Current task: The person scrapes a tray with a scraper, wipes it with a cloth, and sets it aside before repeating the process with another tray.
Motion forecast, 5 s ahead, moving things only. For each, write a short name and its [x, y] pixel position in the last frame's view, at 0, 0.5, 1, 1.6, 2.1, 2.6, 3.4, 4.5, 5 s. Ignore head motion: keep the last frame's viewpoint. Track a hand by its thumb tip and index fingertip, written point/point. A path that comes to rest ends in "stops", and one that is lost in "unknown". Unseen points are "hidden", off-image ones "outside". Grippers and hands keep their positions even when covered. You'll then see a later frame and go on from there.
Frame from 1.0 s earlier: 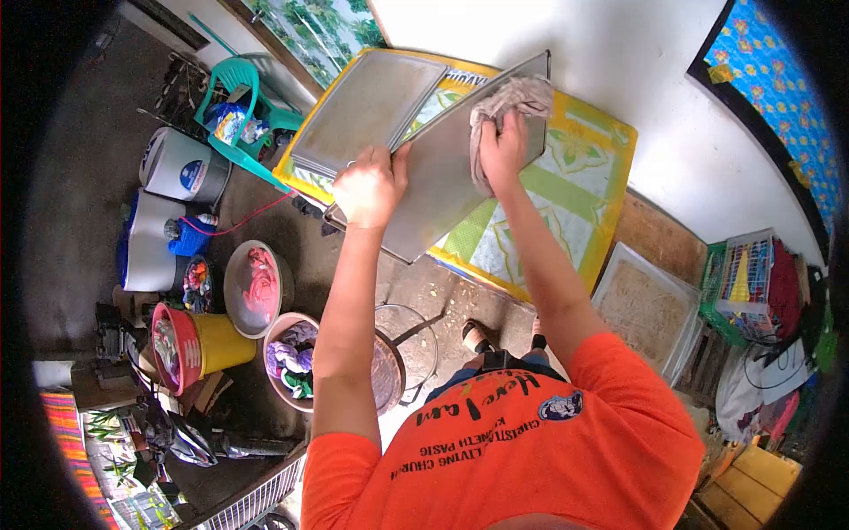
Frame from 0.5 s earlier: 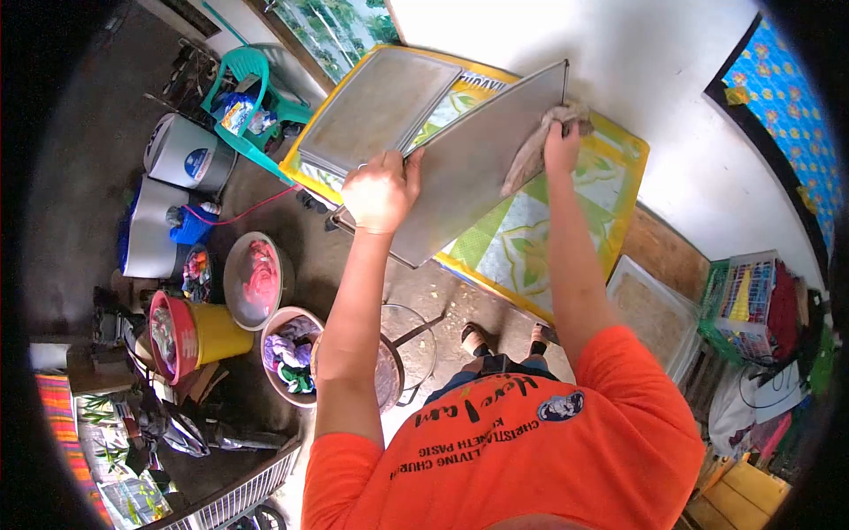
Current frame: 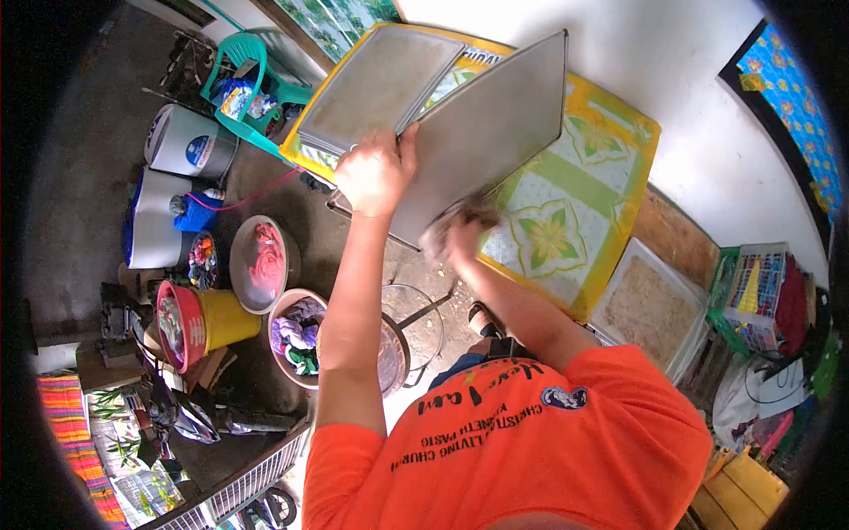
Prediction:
large gray metal tray: [464, 140] [460, 149] [481, 170] [477, 158] [478, 155] [456, 159] [478, 147] [458, 150] [461, 144]
beige wiping cloth: [454, 225] [545, 131] [494, 102] [410, 231] [382, 208] [419, 256] [375, 183] [542, 117] [383, 266]
left hand: [413, 128]/[388, 152] [409, 134]/[389, 154] [409, 129]/[396, 153] [415, 141]/[408, 151] [412, 130]/[408, 141] [404, 126]/[401, 138] [384, 102]/[415, 136] [415, 142]/[387, 154] [404, 129]/[389, 143]
right hand: [460, 212]/[460, 219] [568, 125]/[580, 115] [438, 128]/[450, 102] [399, 257]/[385, 244] [367, 233]/[351, 211] [425, 272]/[418, 250] [363, 222]/[346, 215] [571, 90]/[585, 77] [415, 257]/[425, 253]

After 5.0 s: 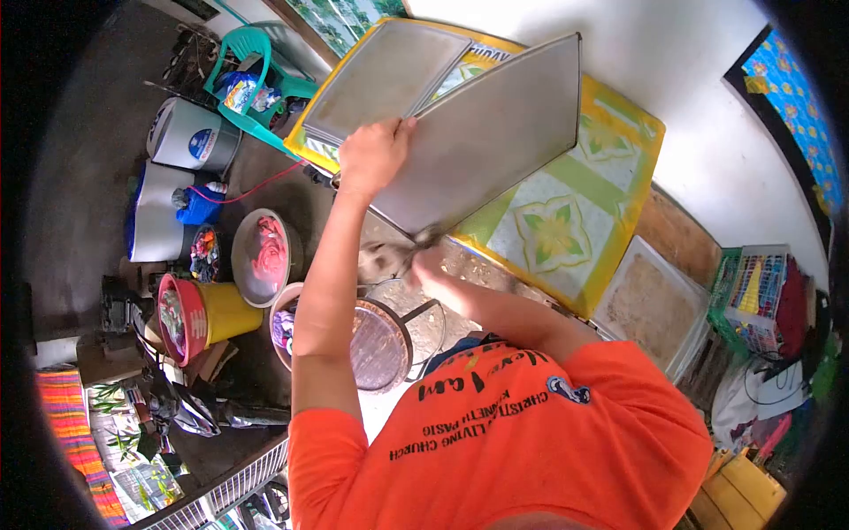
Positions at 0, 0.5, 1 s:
large gray metal tray: [470, 138] [485, 143] [540, 222]
beige wiping cloth: [387, 260] [442, 200] [636, 229]
left hand: [414, 121]/[398, 135] [426, 139]/[402, 145] [485, 285]/[481, 282]
right hand: [419, 250]/[430, 247] [446, 219]/[438, 203] [668, 197]/[642, 191]

